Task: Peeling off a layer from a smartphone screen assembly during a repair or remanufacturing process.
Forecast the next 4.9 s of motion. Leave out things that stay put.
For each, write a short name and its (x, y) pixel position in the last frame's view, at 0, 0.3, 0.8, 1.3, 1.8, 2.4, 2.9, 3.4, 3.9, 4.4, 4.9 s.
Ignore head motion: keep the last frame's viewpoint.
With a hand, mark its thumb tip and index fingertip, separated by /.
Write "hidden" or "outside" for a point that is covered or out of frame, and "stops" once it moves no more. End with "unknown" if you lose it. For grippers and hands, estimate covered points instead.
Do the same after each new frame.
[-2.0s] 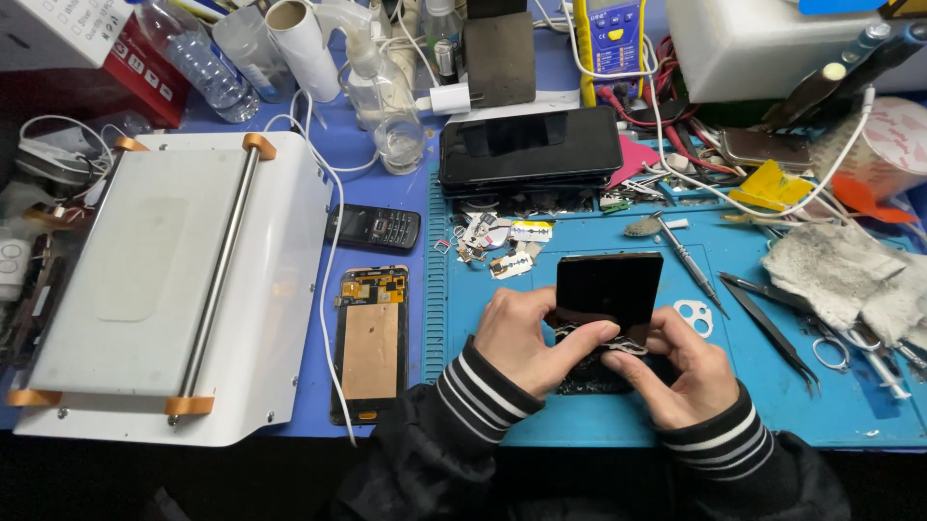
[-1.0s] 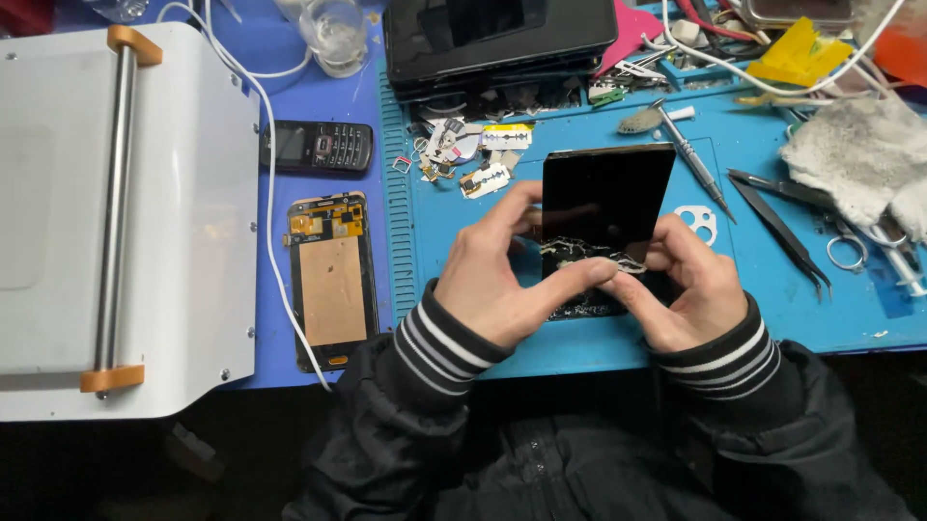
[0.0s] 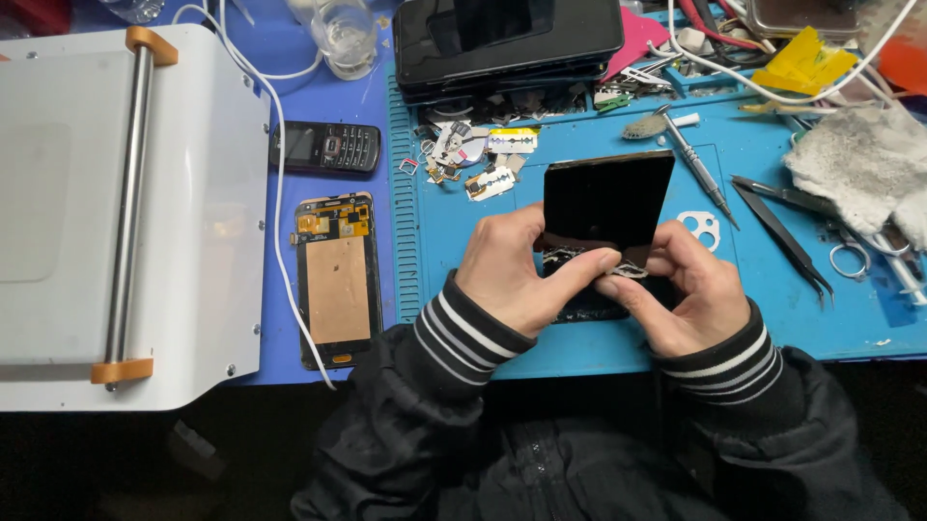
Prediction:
left hand: (604, 258)/(593, 233) (598, 282)/(575, 195) (604, 262)/(594, 242) (627, 254)/(592, 219) (580, 273)/(573, 205) (563, 273)/(573, 243) (582, 263)/(573, 255) (602, 252)/(573, 226) (596, 279)/(554, 211) (567, 259)/(564, 235) (585, 250)/(561, 242)

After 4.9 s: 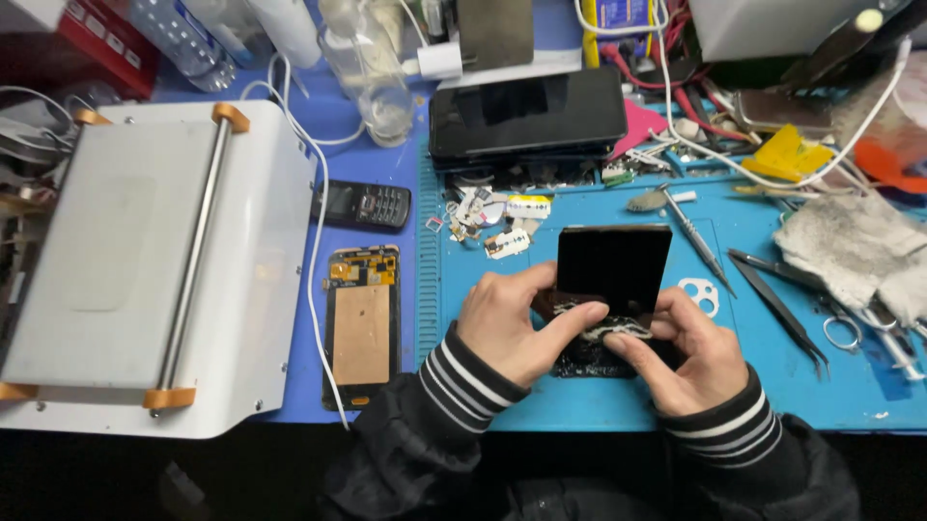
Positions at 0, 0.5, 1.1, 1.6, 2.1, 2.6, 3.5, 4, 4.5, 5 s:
left hand: (595, 310)/(572, 302) (606, 309)/(579, 283) (612, 305)/(576, 285) (570, 315)/(565, 317) (576, 308)/(558, 307) (592, 309)/(568, 303) (566, 317)/(561, 315) (588, 310)/(552, 313) (565, 322)/(565, 306) (577, 314)/(555, 318)

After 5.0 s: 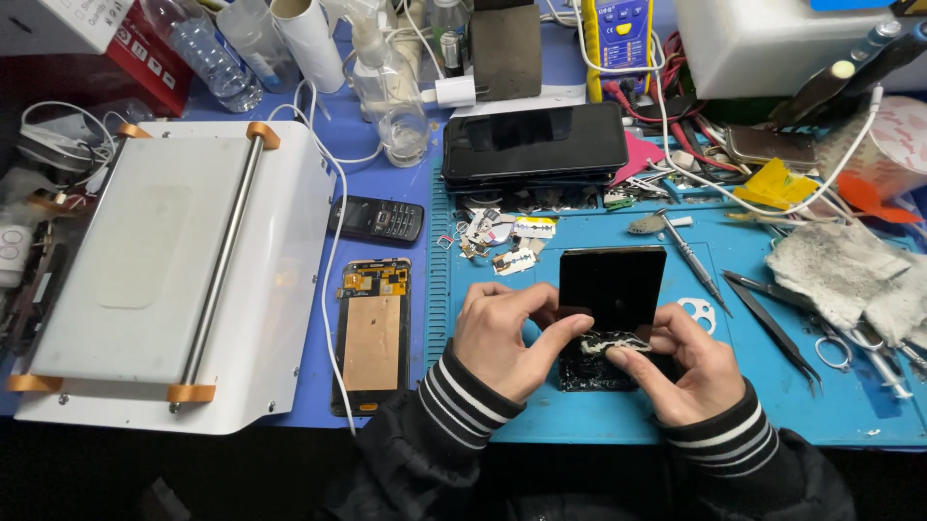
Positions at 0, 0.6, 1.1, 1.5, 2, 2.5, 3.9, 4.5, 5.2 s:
left hand: (586, 323)/(565, 327) (596, 316)/(560, 321) (606, 337)/(566, 312) (564, 317)/(560, 313) (581, 316)/(561, 325) (601, 324)/(557, 329) (568, 328)/(572, 317) (556, 324)/(568, 311) (559, 329)/(570, 322)

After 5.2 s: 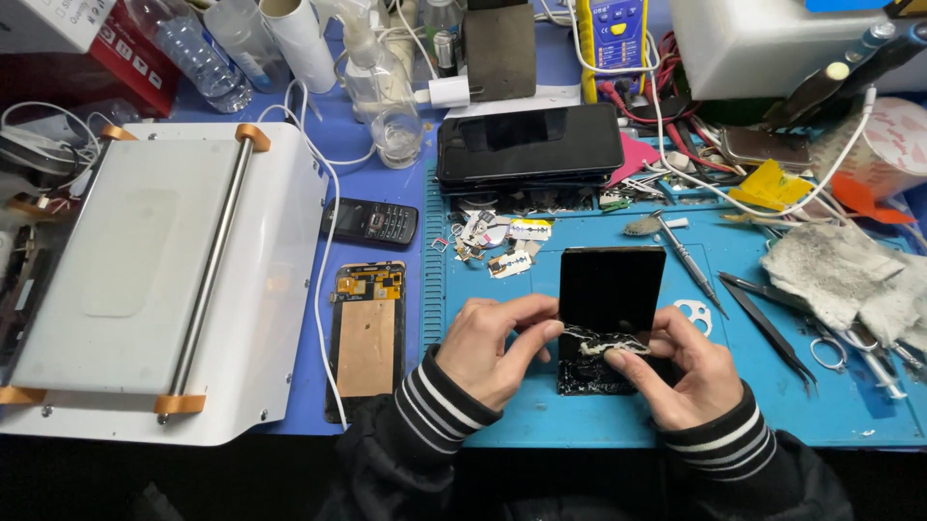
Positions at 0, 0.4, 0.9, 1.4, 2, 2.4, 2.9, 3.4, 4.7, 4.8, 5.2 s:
left hand: (553, 329)/(564, 322) (575, 320)/(557, 324) (560, 309)/(557, 274) (567, 333)/(565, 326) (566, 320)/(568, 312) (571, 361)/(569, 317) (569, 332)/(565, 323) (574, 324)/(567, 324) (574, 310)/(570, 326) (576, 321)/(568, 328) (572, 345)/(565, 331)

